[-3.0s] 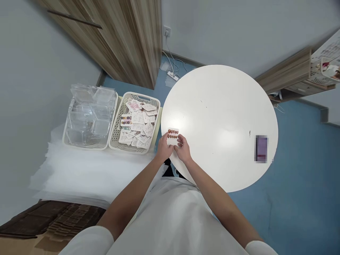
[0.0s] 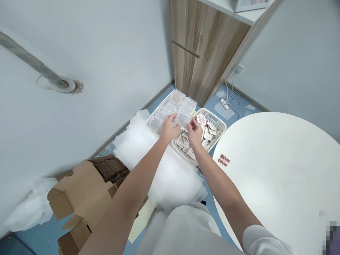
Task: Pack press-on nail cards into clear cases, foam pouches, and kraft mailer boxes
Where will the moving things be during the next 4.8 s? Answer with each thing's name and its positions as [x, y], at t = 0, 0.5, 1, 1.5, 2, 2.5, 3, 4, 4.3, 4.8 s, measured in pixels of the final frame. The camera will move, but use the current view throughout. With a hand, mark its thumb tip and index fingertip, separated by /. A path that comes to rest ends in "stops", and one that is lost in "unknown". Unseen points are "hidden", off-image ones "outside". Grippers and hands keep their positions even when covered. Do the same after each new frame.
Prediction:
clear hinged plastic case: [177, 123] [198, 183] [248, 235] outside outside outside outside outside [282, 245] [268, 224]
left hand: [178, 126]/[177, 115] [194, 185]/[196, 170] [246, 250]/[240, 228] outside outside/[285, 247] outside outside outside/[285, 245] outside/[271, 237] [261, 235]/[255, 214]
right hand: [189, 125]/[191, 119] [210, 192]/[209, 185] outside/[256, 240] outside outside outside outside outside outside/[290, 240] [276, 252]/[274, 233]

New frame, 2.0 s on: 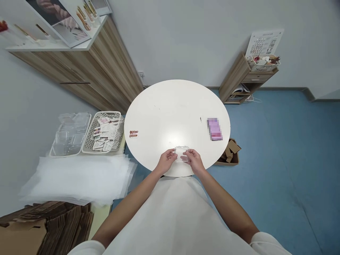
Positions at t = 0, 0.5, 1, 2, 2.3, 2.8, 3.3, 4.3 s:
clear hinged plastic case: [181, 153] [179, 158] [183, 159] [181, 155] [179, 152] [176, 148] [176, 143] [176, 141]
left hand: [177, 156]/[176, 151] [174, 158]/[175, 156] [182, 170]/[180, 149] [178, 164]/[175, 149] [176, 164]/[173, 153] [173, 157]/[170, 149] [172, 154]/[172, 148] [132, 139]/[130, 130]
right hand: [187, 152]/[187, 153] [183, 170]/[181, 156] [187, 171]/[188, 159] [185, 160]/[186, 152] [184, 147]/[182, 146] [181, 158]/[182, 150] [179, 152]/[181, 146] [141, 140]/[141, 132]

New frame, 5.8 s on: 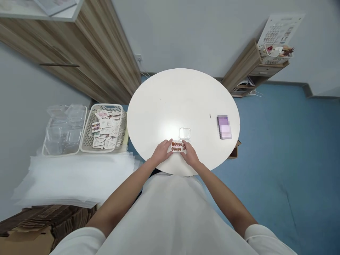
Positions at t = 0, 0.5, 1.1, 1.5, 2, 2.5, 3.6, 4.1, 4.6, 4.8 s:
white card of red press-on nails: [177, 147] [185, 146] [185, 145] [184, 146] [185, 149] [189, 152] [189, 149] [180, 149] [150, 139] [143, 134]
clear hinged plastic case: [184, 137] [184, 137] [184, 140] [184, 140] [185, 144] [189, 146] [189, 148] [180, 148] [150, 138] [143, 134]
left hand: [172, 152]/[173, 140] [181, 151]/[182, 141] [180, 151]/[182, 141] [180, 150]/[179, 147] [180, 152]/[179, 145] [183, 156]/[182, 148] [182, 152]/[180, 146] [175, 153]/[172, 149] [147, 146]/[145, 139] [141, 142]/[138, 134]
right hand: [182, 153]/[181, 141] [189, 152]/[189, 141] [189, 151]/[188, 141] [189, 151]/[190, 141] [191, 153]/[191, 144] [195, 140]/[192, 137] [196, 152]/[195, 146] [186, 151]/[187, 145] [154, 142]/[157, 136] [146, 138]/[149, 132]

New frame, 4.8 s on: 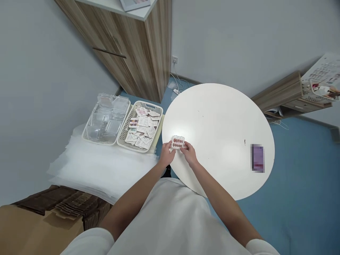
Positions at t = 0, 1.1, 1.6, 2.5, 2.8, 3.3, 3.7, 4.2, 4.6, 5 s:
white card of red press-on nails: [178, 143] [173, 131] stops
clear hinged plastic case: [178, 142] [173, 131] stops
white foam pouch: [105, 167] [105, 167] [105, 167] [105, 167] [105, 167] [113, 171] [109, 162] [143, 162] [190, 161] [213, 156]
left hand: [174, 150]/[172, 141] [171, 145]/[166, 135] [170, 167]/[166, 159] [131, 189]/[125, 180] [132, 186]/[124, 178] [129, 181]/[120, 176] [123, 179]/[106, 178] [139, 181]/[134, 170] [177, 172]/[179, 162] [200, 170]/[200, 157]
right hand: [182, 148]/[183, 142] [177, 142]/[183, 133] [184, 160]/[187, 149] [136, 178]/[129, 171] [131, 173]/[125, 163] [121, 163]/[121, 163] [117, 155]/[115, 150] [163, 163]/[165, 154] [212, 172]/[214, 161] [228, 166]/[232, 157]

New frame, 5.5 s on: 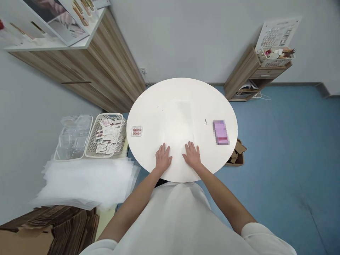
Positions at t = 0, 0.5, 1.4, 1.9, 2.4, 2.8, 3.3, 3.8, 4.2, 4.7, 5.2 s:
white card of red press-on nails: [137, 131] [137, 131] [137, 132] [161, 142] [180, 155] [181, 153] [180, 156] [180, 156] [180, 156] hidden hidden
clear hinged plastic case: [137, 131] [137, 131] [137, 132] [161, 142] [180, 155] stops
left hand: [171, 157]/[170, 148] [173, 158]/[173, 149] [133, 136]/[134, 133] [156, 147]/[158, 142] [175, 160]/[178, 156] [176, 164]/[175, 155] [171, 171]/[173, 163] [166, 165]/[170, 165] [167, 156]/[167, 159] [172, 159]/[178, 157] [175, 164]/[179, 158]
right hand: [184, 154]/[186, 145] [184, 152]/[186, 143] [140, 138]/[144, 130] [170, 148]/[168, 141] [189, 163]/[185, 154] [186, 166]/[184, 158] [182, 165]/[181, 167] [186, 173]/[187, 164] [189, 159]/[190, 164] [188, 160]/[184, 157] [182, 164]/[181, 158]

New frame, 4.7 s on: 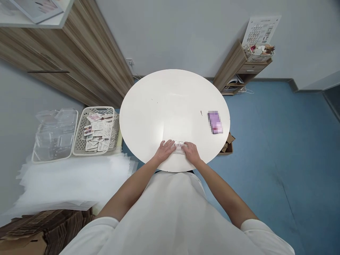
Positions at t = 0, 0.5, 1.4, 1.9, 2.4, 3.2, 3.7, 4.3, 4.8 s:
white foam pouch: [177, 126] [178, 126] [176, 129] [176, 130] [175, 132] [175, 136] [176, 135] [175, 136] [175, 143]
left hand: [171, 150]/[177, 148] [174, 155]/[178, 149] [170, 143]/[172, 141] [168, 142]/[169, 139] [174, 152]/[175, 143] [171, 146]/[170, 145] [163, 144]/[160, 141] [172, 152]/[175, 144] [172, 155]/[173, 150]
right hand: [186, 150]/[182, 148] [181, 155]/[179, 149] [183, 142]/[182, 141] [190, 138]/[188, 136] [182, 152]/[179, 146] [182, 144]/[181, 144] [192, 141]/[193, 137] [181, 152]/[178, 145] [181, 156]/[181, 151]

